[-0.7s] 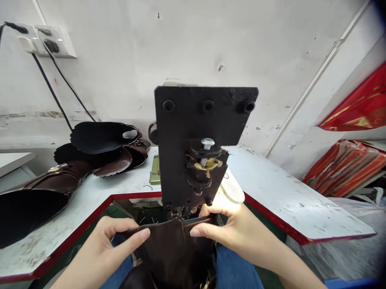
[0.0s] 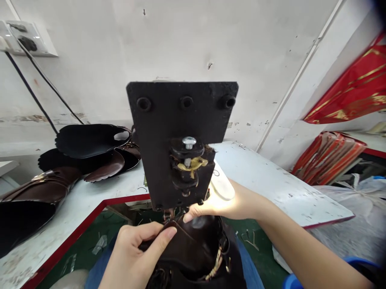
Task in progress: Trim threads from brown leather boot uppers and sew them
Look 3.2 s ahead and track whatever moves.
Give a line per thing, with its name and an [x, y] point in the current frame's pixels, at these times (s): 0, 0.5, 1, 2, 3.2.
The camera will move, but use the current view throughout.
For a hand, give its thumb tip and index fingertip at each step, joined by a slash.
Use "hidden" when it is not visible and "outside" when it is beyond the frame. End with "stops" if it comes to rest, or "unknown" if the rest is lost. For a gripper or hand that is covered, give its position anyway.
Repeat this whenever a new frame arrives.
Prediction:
brown leather boot upper: [190, 250] [193, 250] [172, 259] [154, 268] [168, 286]
right hand: [185, 217]/[187, 214] [186, 215]/[189, 210] [191, 219]/[198, 211] [172, 238]/[196, 240] outside

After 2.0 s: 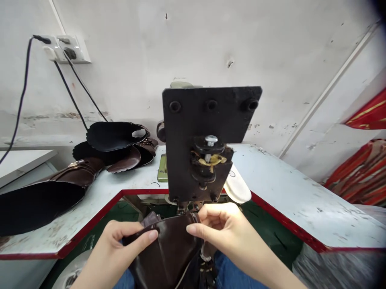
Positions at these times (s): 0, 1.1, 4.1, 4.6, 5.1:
brown leather boot upper: [168, 253] [176, 276] hidden hidden hidden
brown leather boot upper: hidden hidden [195, 255] [201, 247] [206, 249]
right hand: [185, 229]/[208, 236] outside unknown

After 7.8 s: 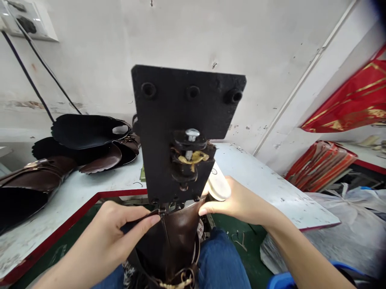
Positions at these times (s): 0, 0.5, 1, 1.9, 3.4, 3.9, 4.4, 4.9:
brown leather boot upper: [172, 245] [153, 252] [159, 253] outside hidden hidden hidden hidden
brown leather boot upper: hidden hidden hidden hidden hidden hidden outside [187, 270]
left hand: [158, 222]/[153, 229] [141, 226]/[139, 218] [157, 226]/[150, 241] outside unknown
right hand: [196, 213]/[199, 202] [167, 224]/[170, 212] [180, 224]/[191, 219] [173, 218]/[175, 217] outside unknown

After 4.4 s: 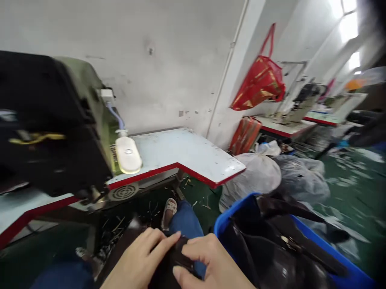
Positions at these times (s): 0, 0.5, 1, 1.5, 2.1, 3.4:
brown leather boot upper: [166, 258] [116, 238] [118, 223] [98, 227] [111, 224] [44, 253]
right hand: [179, 283]/outside [138, 224]/[140, 226] [133, 197]/[142, 203] [104, 198]/[112, 199] [116, 196]/[117, 184] [104, 207]/[111, 220]

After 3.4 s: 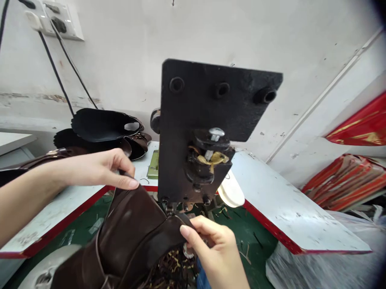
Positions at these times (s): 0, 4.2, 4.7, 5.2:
right hand: [180, 224]/[180, 240] outside/[252, 276] outside outside

